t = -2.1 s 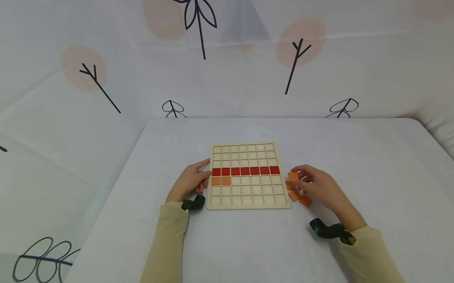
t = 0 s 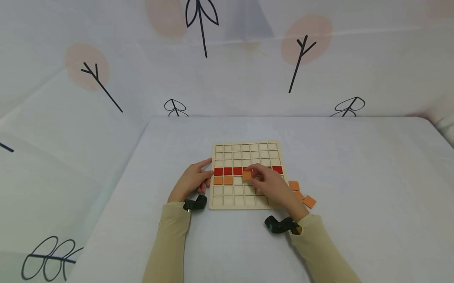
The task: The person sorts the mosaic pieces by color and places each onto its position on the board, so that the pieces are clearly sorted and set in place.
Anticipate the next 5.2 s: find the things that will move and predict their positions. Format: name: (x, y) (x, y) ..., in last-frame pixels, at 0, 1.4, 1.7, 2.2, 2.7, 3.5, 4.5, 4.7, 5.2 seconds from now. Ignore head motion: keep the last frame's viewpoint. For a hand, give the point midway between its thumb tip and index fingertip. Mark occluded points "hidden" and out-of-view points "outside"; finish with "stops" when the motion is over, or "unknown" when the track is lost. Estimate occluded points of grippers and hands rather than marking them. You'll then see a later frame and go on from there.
orange square mosaic tile: (247, 176) (240, 179) stops
right hand: (253, 176) (249, 180) (248, 180) (248, 181) (247, 181) (246, 185) (246, 181) stops

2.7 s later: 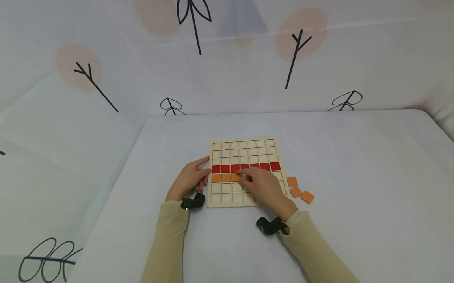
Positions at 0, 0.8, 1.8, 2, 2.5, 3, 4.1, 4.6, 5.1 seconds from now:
right hand: (244, 178) (243, 182) (243, 179) (243, 179) (245, 177) (257, 176) (293, 182) (307, 187) (309, 193)

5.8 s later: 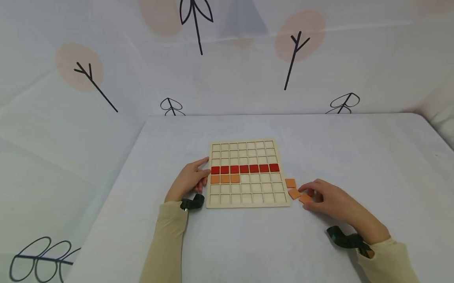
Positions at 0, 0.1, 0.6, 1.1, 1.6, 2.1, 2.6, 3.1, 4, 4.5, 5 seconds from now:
orange square mosaic tile: (306, 199) (305, 199) (305, 196) (304, 196) (304, 194) (304, 193) (304, 189) (301, 186) (295, 179) (285, 174) (273, 171)
right hand: (309, 200) (309, 200) (311, 199) (311, 198) (310, 196) (310, 193) (309, 189) (306, 186) (300, 180) (289, 174) (277, 171)

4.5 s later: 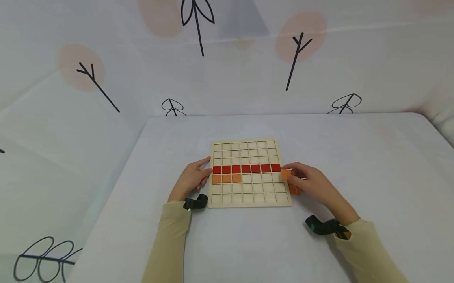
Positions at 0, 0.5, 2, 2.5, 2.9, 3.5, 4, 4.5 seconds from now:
orange square mosaic tile: (287, 175) (274, 172) (251, 173) (249, 173) (249, 175) stops
right hand: (291, 174) (278, 171) (257, 172) (256, 174) (255, 174) (254, 177) stops

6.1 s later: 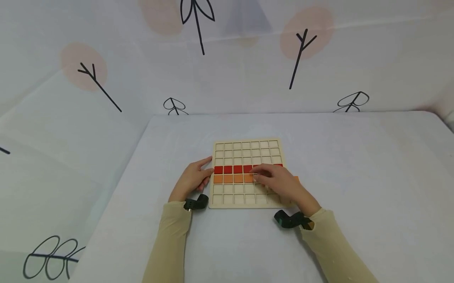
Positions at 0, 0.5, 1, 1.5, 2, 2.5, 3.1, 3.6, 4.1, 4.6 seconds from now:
right hand: (259, 175) (268, 170) (281, 169) (293, 170) (299, 175) (301, 179) (301, 181) (301, 181) (301, 179) (301, 171)

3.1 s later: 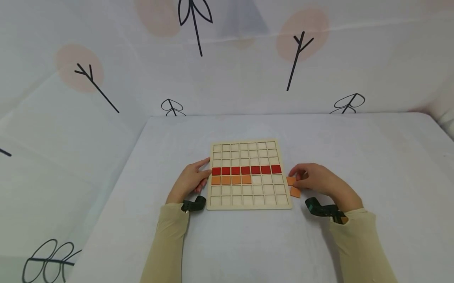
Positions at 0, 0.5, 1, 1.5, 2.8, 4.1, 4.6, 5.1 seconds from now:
orange square mosaic tile: (292, 181) (292, 181) (292, 179) (292, 174) (284, 171) (263, 176) stops
right hand: (299, 181) (299, 181) (298, 179) (298, 172) (289, 172) (270, 176) stops

